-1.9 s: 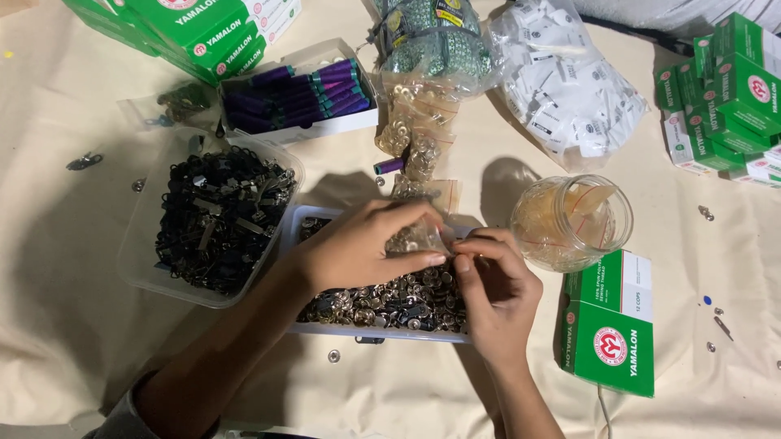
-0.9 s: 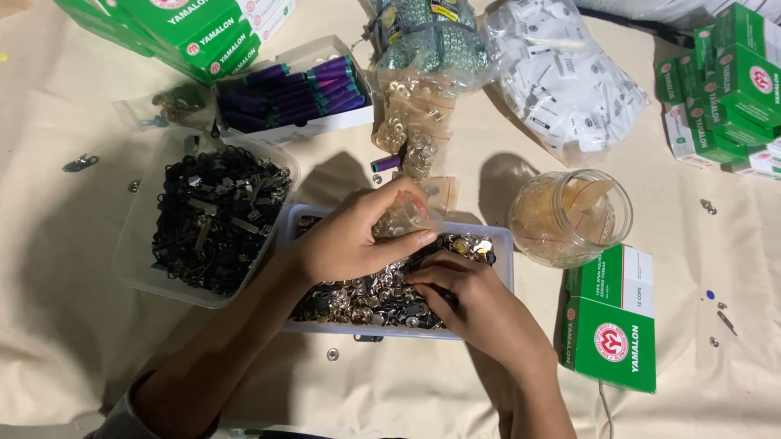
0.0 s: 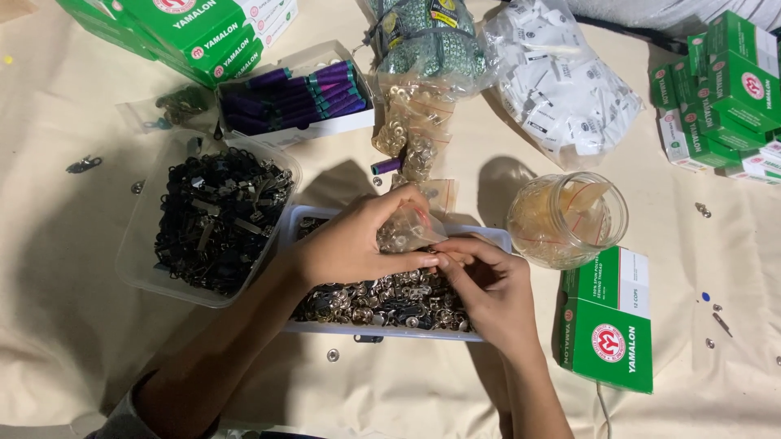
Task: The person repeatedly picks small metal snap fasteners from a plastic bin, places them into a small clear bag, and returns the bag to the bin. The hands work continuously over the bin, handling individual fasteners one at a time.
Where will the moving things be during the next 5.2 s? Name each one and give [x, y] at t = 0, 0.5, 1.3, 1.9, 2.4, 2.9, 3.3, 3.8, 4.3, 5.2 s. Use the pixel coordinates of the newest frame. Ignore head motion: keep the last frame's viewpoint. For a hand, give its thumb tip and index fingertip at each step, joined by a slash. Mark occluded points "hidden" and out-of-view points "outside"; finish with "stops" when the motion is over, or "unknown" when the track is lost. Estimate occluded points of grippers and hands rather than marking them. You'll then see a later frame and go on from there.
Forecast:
small clear bag of snap fasteners: [409, 228] [406, 223] [406, 225] [405, 226] [413, 240] [410, 252] [412, 253] [422, 243] [399, 169] [395, 152]
small metal snap fastener: hidden [428, 257] [434, 251] [439, 261] [478, 241] hidden hidden hidden hidden hidden
left hand: [432, 261]/[434, 220] [430, 250]/[428, 211] [427, 258]/[424, 220] [430, 259]/[424, 217] [441, 273]/[445, 241] [423, 282]/[423, 254] [428, 282]/[426, 254] [429, 271]/[428, 225] [379, 165]/[374, 149] [399, 198]/[397, 201]
right hand: [437, 262]/[435, 249] [441, 256]/[437, 246] [440, 257]/[432, 247] [446, 261]/[426, 248] [484, 247]/[474, 223] [451, 270]/[436, 246] [427, 272]/[430, 249] [433, 256]/[445, 233] [411, 154]/[424, 150] [424, 141]/[419, 134]

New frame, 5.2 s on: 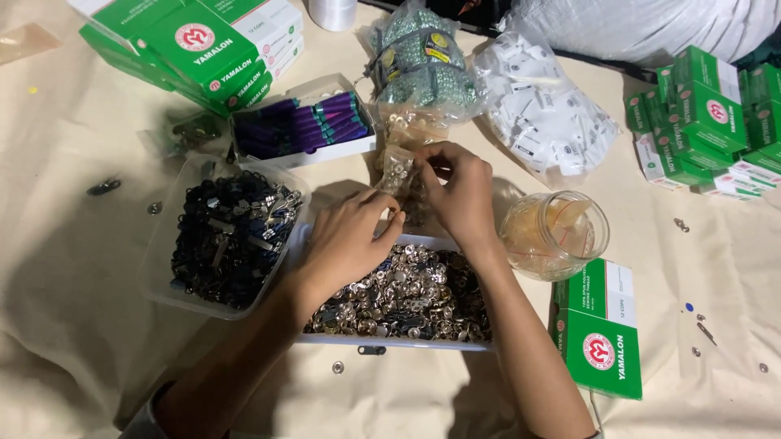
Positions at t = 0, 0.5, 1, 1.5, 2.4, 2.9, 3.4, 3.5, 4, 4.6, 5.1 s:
empty small clear zip bag: hidden hidden hidden hidden [465, 197] [423, 226] [413, 261] [423, 263] [423, 246] [420, 246] [416, 250]
left hand: [399, 214]/[397, 217] [399, 221]/[393, 223] [412, 207]/[406, 220] [421, 315]/[414, 296] [411, 306]/[409, 297] [411, 298]/[403, 234] [417, 264]/[426, 254] [419, 254]/[423, 243] [408, 241]/[411, 227] [392, 226]/[389, 226] [386, 235]/[381, 231]
right hand: [422, 162]/[417, 156] [412, 160]/[409, 149] [428, 175]/[440, 204] [562, 215]/[575, 216] [474, 220]/[478, 200] [443, 244]/[429, 232] [418, 286]/[422, 258] [433, 274]/[440, 250] [440, 273]/[443, 273] [452, 264]/[450, 263] [452, 265]/[453, 261]

